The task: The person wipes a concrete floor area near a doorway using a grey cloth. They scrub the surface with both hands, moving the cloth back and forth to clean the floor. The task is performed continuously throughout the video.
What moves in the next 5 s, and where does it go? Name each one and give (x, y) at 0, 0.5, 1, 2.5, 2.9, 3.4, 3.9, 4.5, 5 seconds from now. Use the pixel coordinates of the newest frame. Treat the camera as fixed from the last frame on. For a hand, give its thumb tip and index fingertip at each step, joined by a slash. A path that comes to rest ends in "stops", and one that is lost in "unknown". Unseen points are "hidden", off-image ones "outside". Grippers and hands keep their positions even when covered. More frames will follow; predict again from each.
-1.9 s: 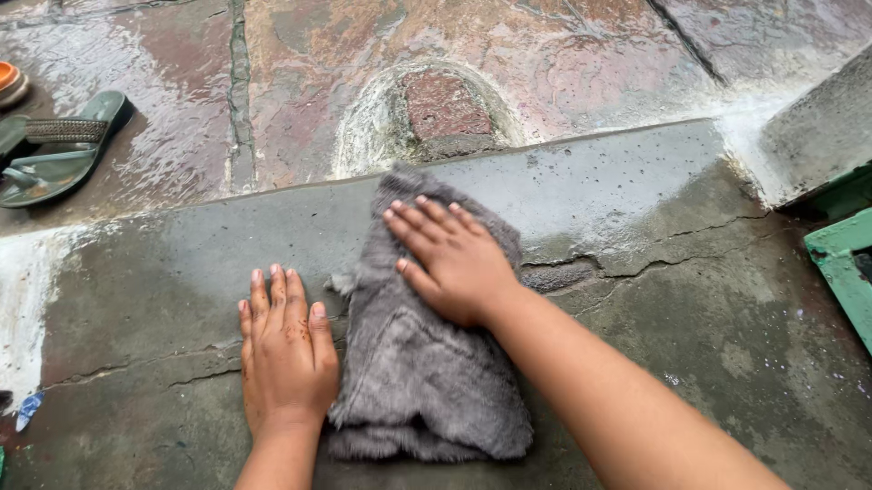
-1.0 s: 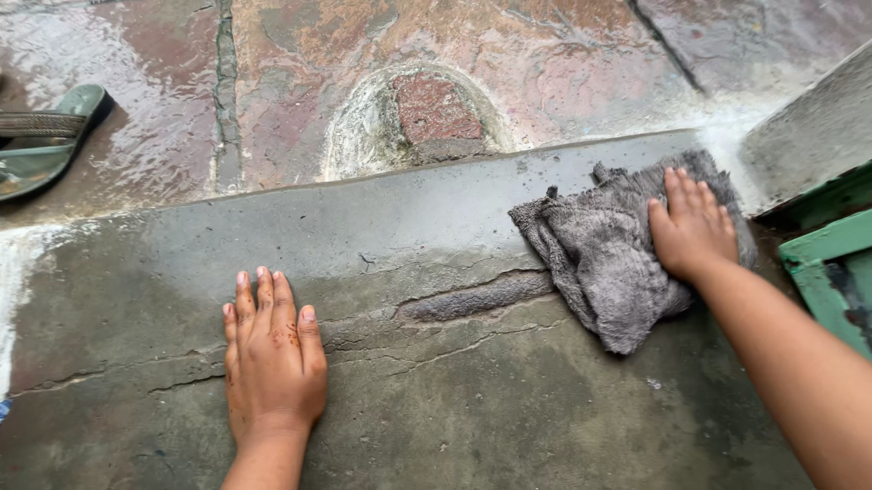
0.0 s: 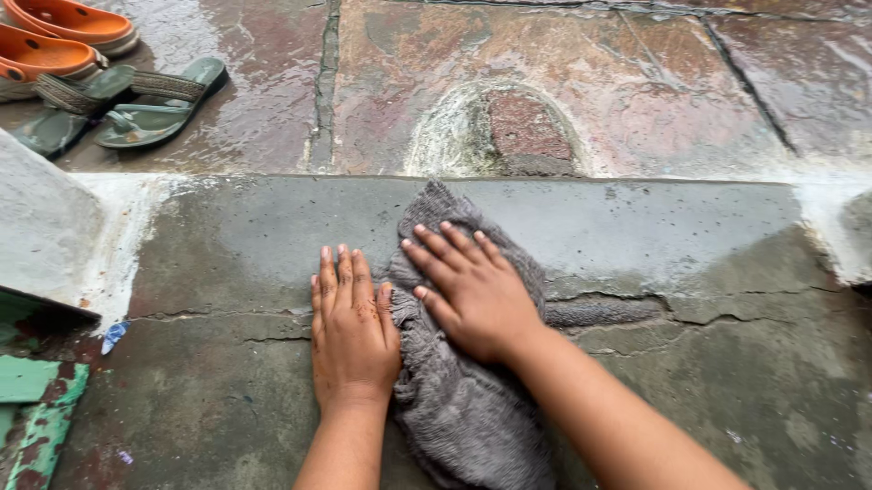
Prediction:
grey cloth: (467, 333) (487, 317) (496, 458) outside outside outside outside outside outside
left hand: (383, 282)/(353, 250) (397, 271)/(361, 236) (415, 382)/(384, 319) outside outside outside outside outside outside
right hand: (417, 288)/(410, 237) (440, 262)/(443, 208) (449, 411)/(443, 335) outside outside outside outside outside outside

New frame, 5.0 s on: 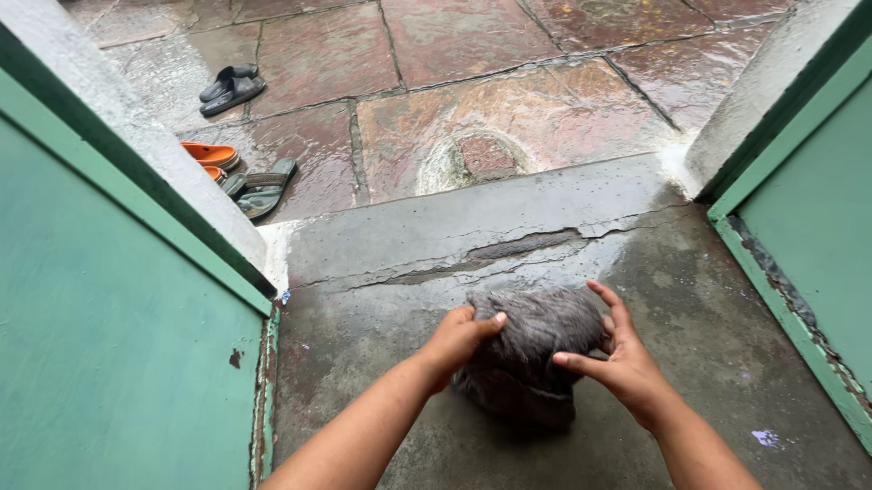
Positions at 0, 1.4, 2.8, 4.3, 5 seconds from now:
grey cloth: (531, 351) (521, 389) (437, 268) (435, 276) (453, 331)
left hand: (506, 317)/(508, 320) (539, 398)/(512, 354) (444, 258)/(422, 239) (445, 283)/(425, 253) (454, 347)/(440, 307)
right hand: (556, 357)/(589, 287) (543, 398)/(551, 365) (448, 260)/(443, 238) (450, 287)/(446, 259) (453, 348)/(460, 315)

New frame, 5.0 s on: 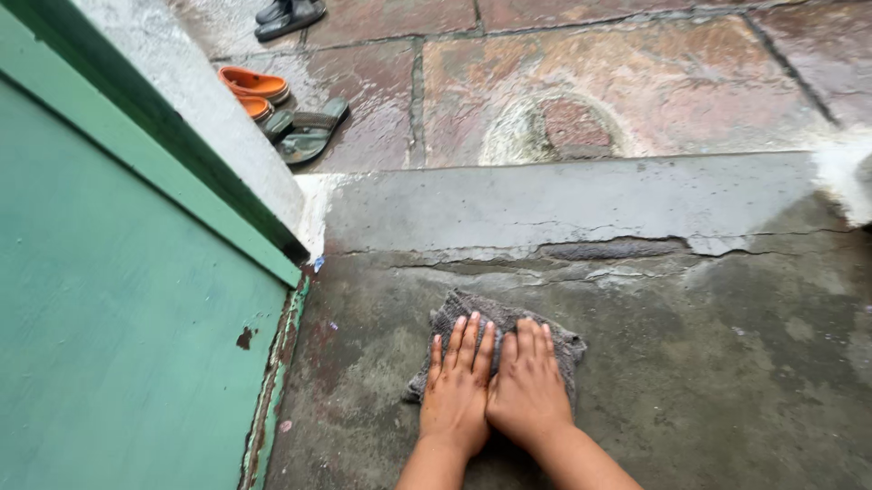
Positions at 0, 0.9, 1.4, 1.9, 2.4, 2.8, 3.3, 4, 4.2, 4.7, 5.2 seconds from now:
grey cloth: (497, 354) (424, 262) (448, 282) (617, 291) (796, 298) (618, 313) (566, 264) (456, 216) (397, 242) (362, 204) (369, 191)
left hand: (496, 375)/(487, 324) (425, 270)/(407, 230) (431, 301)/(419, 264) (533, 317)/(507, 271) (552, 319)/(520, 272) (523, 316)/(501, 272) (404, 290)/(375, 259) (403, 289)/(371, 255) (398, 296)/(370, 257) (399, 302)/(366, 257) (396, 301)/(361, 258)
right hand: (495, 375)/(508, 334) (426, 274)/(416, 224) (425, 318)/(418, 271) (591, 313)/(605, 259) (746, 284)/(804, 258) (569, 344)/(603, 288) (521, 295)/(531, 235) (425, 257)/(419, 217) (394, 291)/(371, 264) (339, 239)/(322, 211) (339, 214)/(333, 183)

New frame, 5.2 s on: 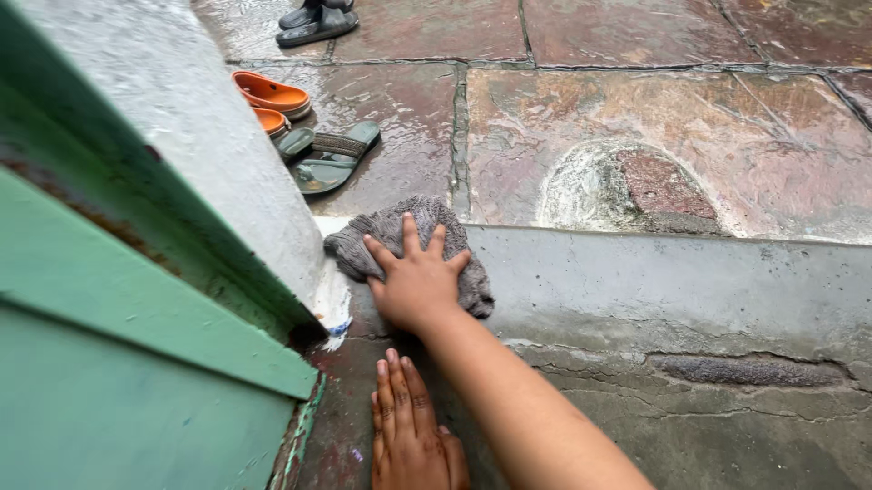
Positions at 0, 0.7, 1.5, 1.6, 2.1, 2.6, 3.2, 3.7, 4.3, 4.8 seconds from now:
grey cloth: (413, 256) (512, 360) outside outside outside outside outside outside outside outside
left hand: (441, 431)/(399, 365) (440, 430)/(394, 377) (580, 482)/(559, 412) outside/(650, 443) outside outside outside outside outside outside
right hand: (370, 286)/(365, 239) (476, 416)/(461, 355) outside/(866, 442) outside outside outside outside outside outside outside

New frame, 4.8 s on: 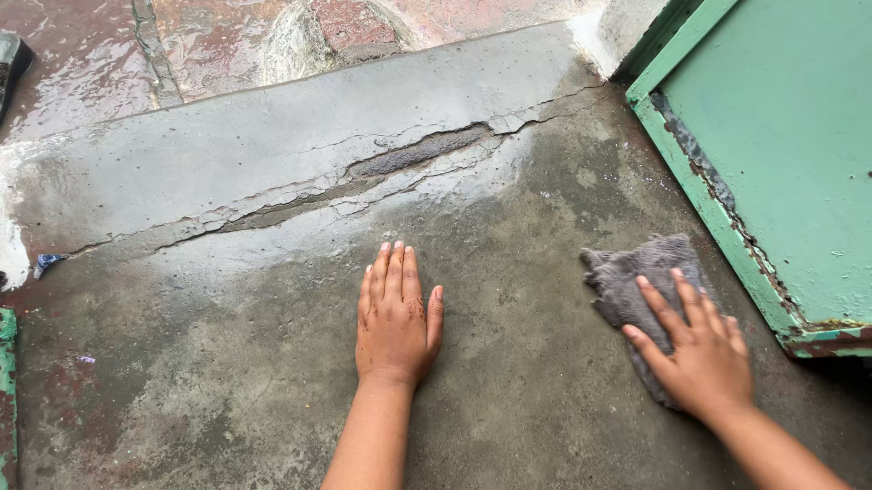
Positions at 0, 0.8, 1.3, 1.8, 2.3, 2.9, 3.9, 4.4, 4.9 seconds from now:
grey cloth: (654, 310) (529, 230) (439, 283) (552, 194) (658, 304) (635, 243) (565, 128) (644, 230) (691, 308)
left hand: (435, 290)/(404, 248) (458, 302)/(404, 245) (461, 306)/(405, 244) (464, 305)/(416, 246) (470, 308)/(424, 247) (468, 299)/(420, 240) (461, 301)/(424, 245) (461, 300)/(426, 246) (460, 316)/(422, 260)
right hand: (625, 335)/(639, 281) (475, 250)/(493, 192) (433, 331)/(404, 288) (529, 207)/(536, 167) (630, 320)/(639, 267) (600, 255)/(608, 207) (536, 140)/(543, 100) (622, 248)/(634, 199) (666, 325)/(684, 272)

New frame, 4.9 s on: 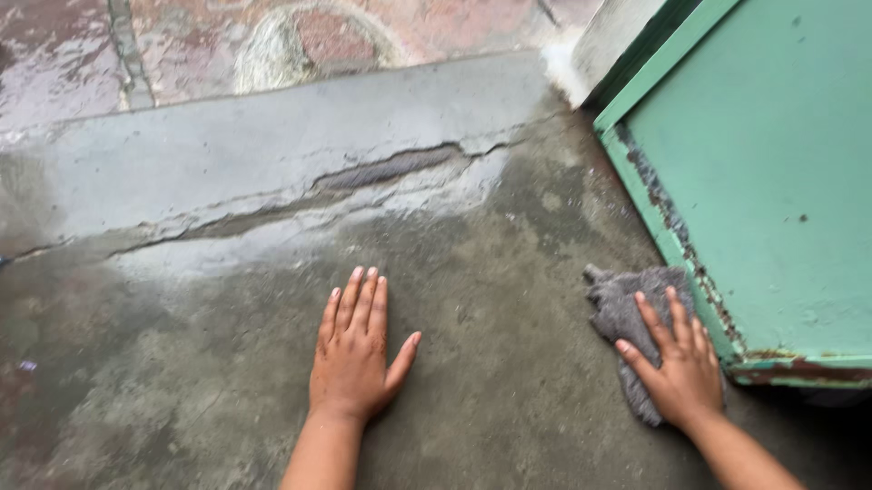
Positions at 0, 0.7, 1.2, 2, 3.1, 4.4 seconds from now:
grey cloth: (646, 333) (626, 293) (582, 198) (443, 247) (632, 313) (618, 283)
left hand: (414, 336)/(378, 278) (413, 348)/(371, 292) (416, 345)/(378, 291) (414, 348)/(371, 289) (403, 344)/(369, 291) (423, 352)/(390, 288)
right hand: (621, 349)/(641, 297) (605, 312)/(612, 261) (564, 216)/(571, 172) (404, 268)/(404, 219) (614, 337)/(625, 286) (608, 311)/(609, 262)

